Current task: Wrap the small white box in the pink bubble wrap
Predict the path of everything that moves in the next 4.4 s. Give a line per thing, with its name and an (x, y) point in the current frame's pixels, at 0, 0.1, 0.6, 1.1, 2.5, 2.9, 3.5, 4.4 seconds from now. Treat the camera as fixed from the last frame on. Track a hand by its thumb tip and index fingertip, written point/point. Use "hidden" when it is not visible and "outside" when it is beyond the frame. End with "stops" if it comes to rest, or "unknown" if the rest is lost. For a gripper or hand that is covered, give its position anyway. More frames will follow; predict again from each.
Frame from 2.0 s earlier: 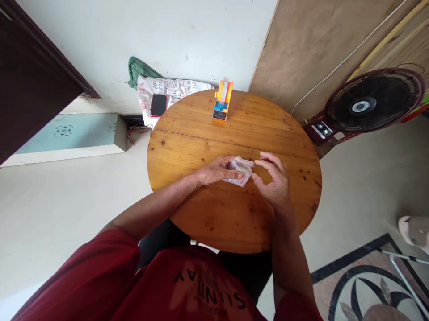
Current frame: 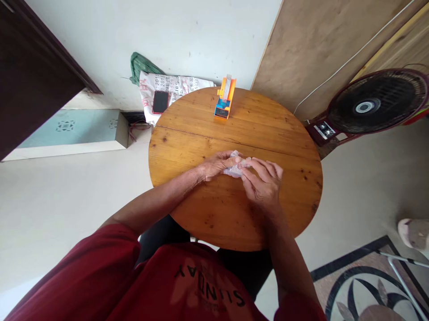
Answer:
left hand: (243, 158)/(243, 157) (241, 155)/(243, 154) (243, 161)/(247, 157) (241, 156)/(242, 156) (237, 168)/(243, 171) (239, 164)/(243, 156) (240, 168)/(241, 158) (239, 165)/(238, 158)
right hand: (246, 176)/(240, 171) (252, 175)/(251, 166) (241, 176)/(253, 155) (240, 175)/(248, 157) (240, 175)/(245, 160) stops

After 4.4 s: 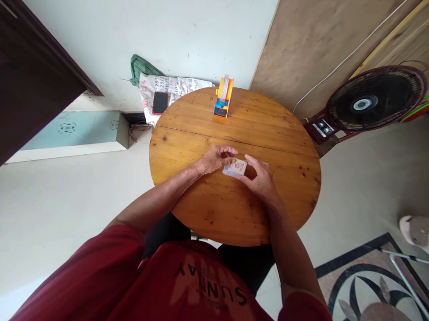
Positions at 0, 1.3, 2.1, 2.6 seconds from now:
left hand: (238, 162)/(237, 155) (232, 151)/(230, 148) (236, 159)/(235, 151) (230, 147)/(228, 145)
right hand: (238, 174)/(243, 156) (241, 178)/(250, 151) (237, 173)/(242, 155) (257, 160)/(253, 154)

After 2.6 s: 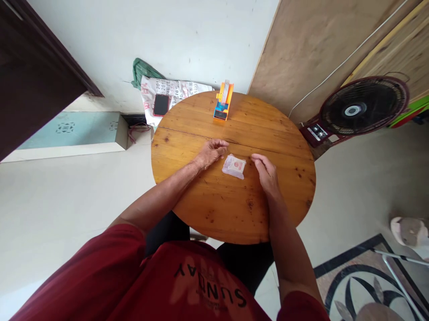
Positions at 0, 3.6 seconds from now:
left hand: (230, 149)/(228, 147) (189, 229)/(209, 218)

